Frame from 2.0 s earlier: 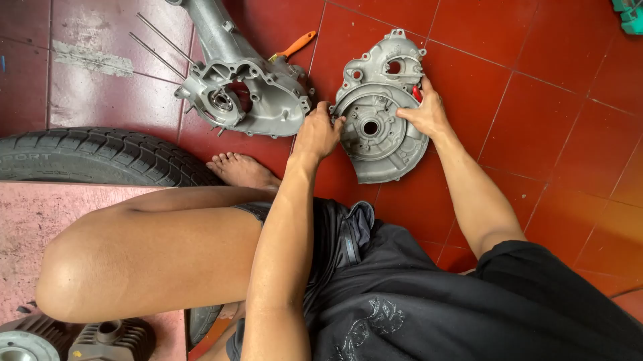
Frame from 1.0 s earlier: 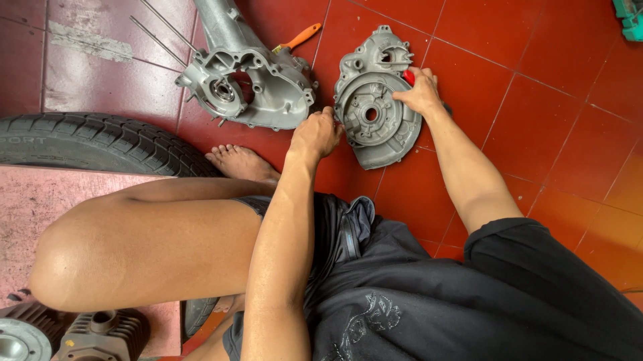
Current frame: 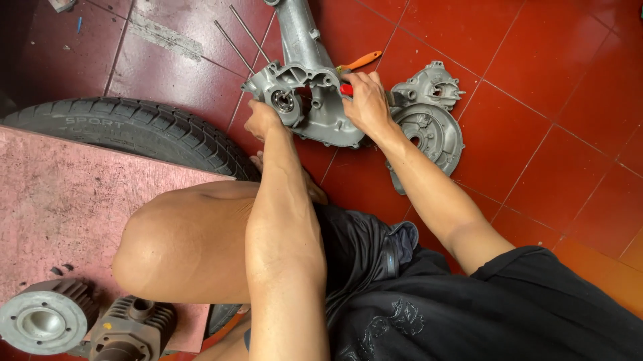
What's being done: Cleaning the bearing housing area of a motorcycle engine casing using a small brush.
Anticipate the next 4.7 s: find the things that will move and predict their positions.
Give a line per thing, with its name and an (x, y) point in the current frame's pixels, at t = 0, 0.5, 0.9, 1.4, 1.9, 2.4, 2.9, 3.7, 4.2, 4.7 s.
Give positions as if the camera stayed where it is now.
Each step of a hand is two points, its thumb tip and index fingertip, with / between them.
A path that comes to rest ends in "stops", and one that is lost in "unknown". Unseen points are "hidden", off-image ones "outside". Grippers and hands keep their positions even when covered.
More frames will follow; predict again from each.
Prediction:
large silver engine casing with bearing and studs: (304, 93) (308, 96) (308, 103) (289, 142) outside (215, 290) (248, 230) (273, 222) (274, 225) (268, 243)
red-handled small brush: (347, 89) (350, 99) (355, 109) (470, 297) outside (406, 326) (381, 225) (390, 193) (382, 195) (381, 210)
left hand: (251, 104)/(254, 122) (256, 97)/(268, 115) (250, 112)/(262, 125) (130, 226)/(161, 162) outside outside/(49, 350) (160, 310)/(130, 285) (195, 323)/(154, 287) (157, 349)/(135, 266) outside/(132, 272)
right hand: (345, 96)/(345, 75) (365, 100)/(342, 78) (369, 105)/(347, 80) (460, 237)/(429, 239) outside (358, 312)/(336, 320) (361, 226)/(360, 234) (360, 206)/(363, 171) (364, 197)/(384, 200) (337, 223)/(358, 185)

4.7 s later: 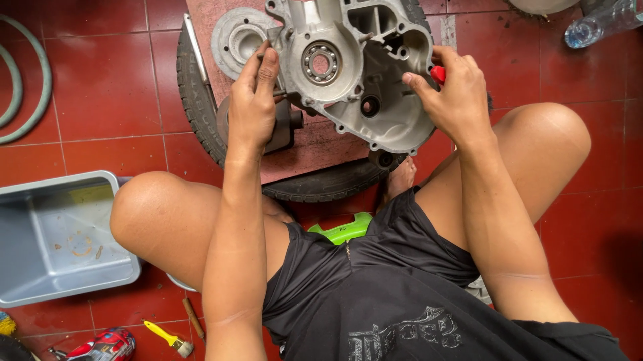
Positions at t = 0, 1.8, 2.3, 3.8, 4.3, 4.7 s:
large silver engine casing with bearing and studs: (354, 70) (326, 80) stops
red-handled small brush: (438, 74) hidden outside (301, 93) (318, 43) (327, 47)
left hand: (273, 54)/(267, 39) (237, 41)/(217, 26) (248, 49)/(245, 36) (250, 51)/(243, 38) (289, 88)/(276, 72) (289, 99)/(292, 78)

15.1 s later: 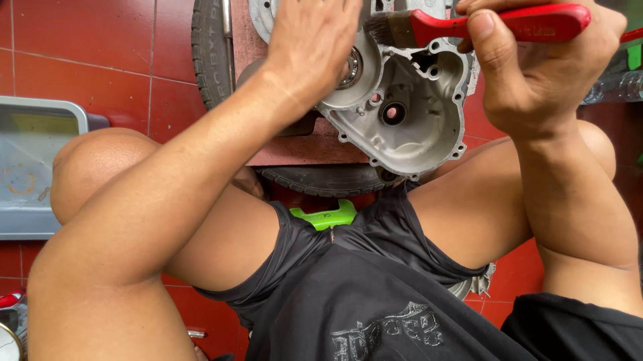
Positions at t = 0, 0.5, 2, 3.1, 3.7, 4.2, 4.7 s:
red-handled small brush: (472, 26) (473, 24) (466, 23) (408, 54) (368, 33) (382, 69) (389, 50)
left hand: (339, 48)/(341, 3) (340, 54)/(325, 35) (340, 47)/(336, 7) (338, 53)/(335, 12) unknown
right hand: (482, 5)/(467, 11) (481, 7)/(467, 14) (475, 8)/(463, 13) (390, 52)/(397, 41) (370, 43)/(363, 34) (374, 58)/(373, 61) (373, 56)/(371, 39)

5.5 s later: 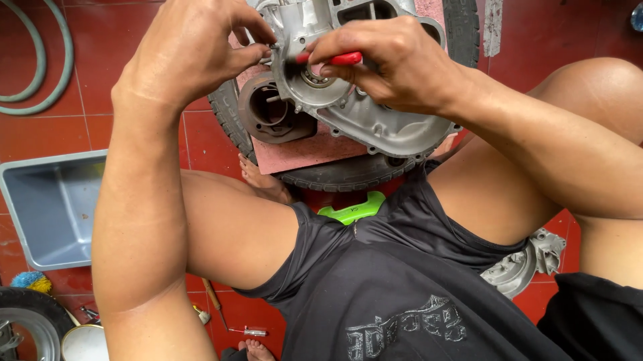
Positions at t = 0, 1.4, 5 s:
left hand: (261, 51)/(268, 46) outside (283, 26)/outside
right hand: (317, 76)/(309, 62) (328, 71)/(328, 54) unknown

